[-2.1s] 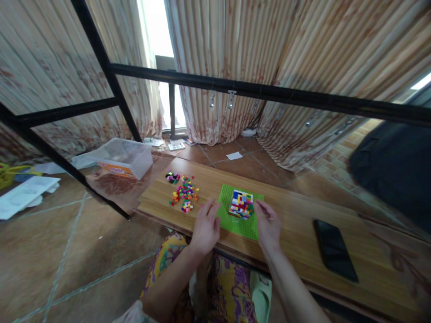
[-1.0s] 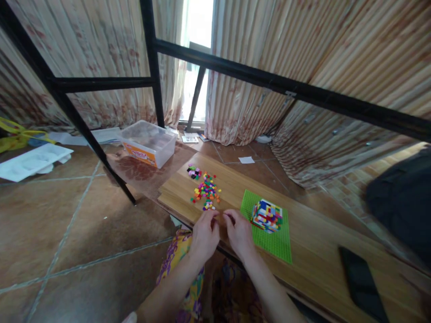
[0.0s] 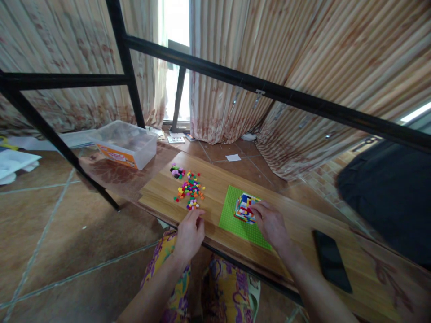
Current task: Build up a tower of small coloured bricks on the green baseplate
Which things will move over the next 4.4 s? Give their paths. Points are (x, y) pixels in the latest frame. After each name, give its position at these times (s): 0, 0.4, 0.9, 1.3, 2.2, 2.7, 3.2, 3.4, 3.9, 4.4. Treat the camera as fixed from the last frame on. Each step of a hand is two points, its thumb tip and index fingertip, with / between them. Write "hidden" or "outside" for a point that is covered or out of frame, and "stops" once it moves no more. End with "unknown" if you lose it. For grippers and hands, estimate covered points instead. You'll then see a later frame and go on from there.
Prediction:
small toy brick: hidden hidden hidden hidden hidden (203, 185) (214, 201) (236, 212) (249, 205) (249, 206)
right hand: (253, 208)/(248, 212) (254, 208)/(250, 209) (255, 204)/(257, 201) (254, 205)/(254, 201) (245, 208)/(240, 203) (206, 188)/(201, 187) (217, 203)/(212, 203) (239, 216)/(233, 211) (251, 207)/(246, 209) (251, 207)/(246, 208)

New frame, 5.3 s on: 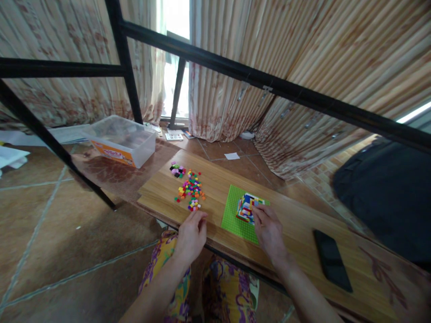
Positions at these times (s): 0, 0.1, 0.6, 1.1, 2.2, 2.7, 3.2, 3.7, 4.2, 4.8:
left hand: (203, 221)/(209, 219) (204, 221)/(210, 219) (203, 222)/(209, 219) (192, 225)/(201, 228) (193, 218)/(198, 215) (194, 217)/(198, 215) (194, 217)/(198, 215) (194, 217)/(199, 216) (193, 219)/(198, 217) (182, 222)/(190, 219)
right hand: (254, 212)/(247, 210) (254, 213)/(247, 211) (259, 217)/(253, 209) (217, 223)/(211, 219) (250, 214)/(244, 210) (251, 208)/(247, 209) (251, 207)/(249, 210) (252, 212)/(245, 210) (258, 215)/(251, 207) (206, 218)/(201, 214)

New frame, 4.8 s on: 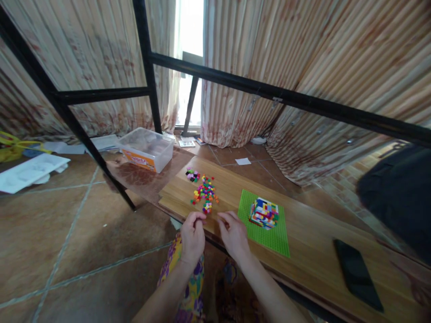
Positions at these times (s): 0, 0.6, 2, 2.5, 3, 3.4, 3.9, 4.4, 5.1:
small pink brick: hidden hidden (221, 220) (222, 220) (222, 220) (222, 220) (222, 222) (224, 223) (260, 210)
small white brick: hidden hidden (252, 213) (259, 209) (258, 209) (261, 210) hidden hidden hidden
left hand: (199, 222)/(205, 219) (200, 219)/(206, 217) (221, 222)/(224, 222) (221, 222)/(224, 222) (222, 222)/(224, 222) (222, 223)/(224, 222) (221, 224)/(224, 224) (224, 225)/(227, 221) (223, 226)/(226, 220)
right hand: (220, 220)/(216, 216) (213, 211)/(209, 214) (251, 216)/(249, 215) (260, 211)/(258, 212) (259, 210)/(259, 211) (262, 213)/(257, 211) (270, 215)/(264, 208) (233, 229)/(228, 221) (259, 211)/(255, 212)

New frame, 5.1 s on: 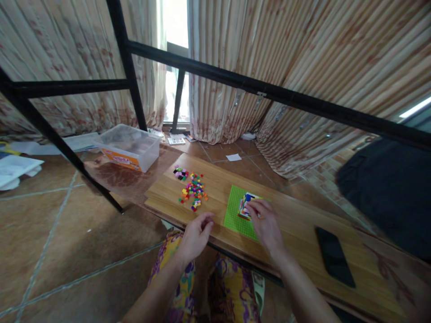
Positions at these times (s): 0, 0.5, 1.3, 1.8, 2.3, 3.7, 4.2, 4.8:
left hand: (212, 224)/(215, 217) (212, 225)/(216, 219) (211, 224)/(215, 221) (208, 226)/(213, 223) (211, 224)/(216, 222) (231, 186)/(231, 184) (234, 190)/(236, 188) (235, 193)/(237, 193)
right hand: (246, 207)/(243, 207) (248, 204)/(245, 209) (248, 208)/(242, 211) (248, 229)/(241, 223) (250, 240)/(246, 237) unknown

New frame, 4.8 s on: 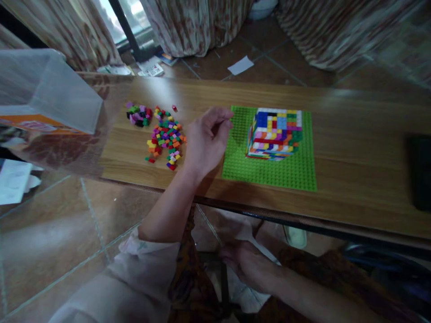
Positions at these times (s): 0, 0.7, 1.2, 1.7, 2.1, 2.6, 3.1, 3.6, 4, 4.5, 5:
small pink brick: hidden (320, 146) (296, 141) (295, 143) (297, 139) (314, 140) (300, 142) (296, 141) (297, 141) (313, 132) hidden
small red brick: (174, 109) (174, 109) (174, 109) (174, 109) (174, 109) (174, 109) (174, 109) (174, 109) (187, 118) (222, 104) (281, 126)
left hand: (230, 122)/(235, 120) (238, 129)/(244, 125) (243, 133)/(251, 129) (244, 135)/(253, 131) (243, 137)/(254, 131) (217, 117)/(224, 113) (142, 109)/(141, 100) (174, 114)/(181, 114) (185, 118)/(189, 120) (221, 109)/(224, 106) (281, 130)/(283, 122)
right hand: (225, 244)/(223, 252) (324, 151)/(323, 144) (303, 148)/(296, 144) (301, 150)/(293, 147) (309, 152)/(295, 143) (323, 146)/(313, 143) (309, 149)/(301, 144) (307, 148)/(298, 144) (305, 147)/(296, 144) (324, 141)/(311, 135) (285, 151)/(291, 133)

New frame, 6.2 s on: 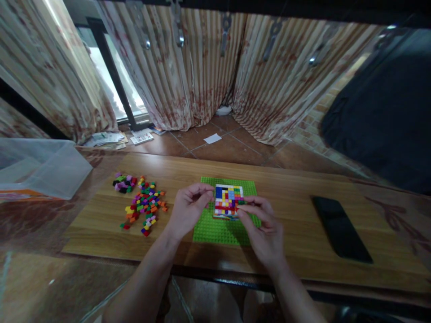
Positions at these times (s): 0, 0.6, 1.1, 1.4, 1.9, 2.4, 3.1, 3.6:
left hand: (214, 194)/(215, 192) (216, 196)/(217, 195) (217, 197)/(219, 197) (218, 197)/(219, 197) (216, 198)/(218, 197) (195, 187)/(198, 186) (119, 178)/(122, 176) (185, 200)/(185, 211)
right hand: (241, 212)/(237, 210) (243, 210)/(239, 208) (243, 208)/(243, 207) (244, 209)/(244, 208) (241, 205)/(243, 201) (225, 221)/(222, 217) (145, 238)/(147, 238) (189, 210)/(186, 208)

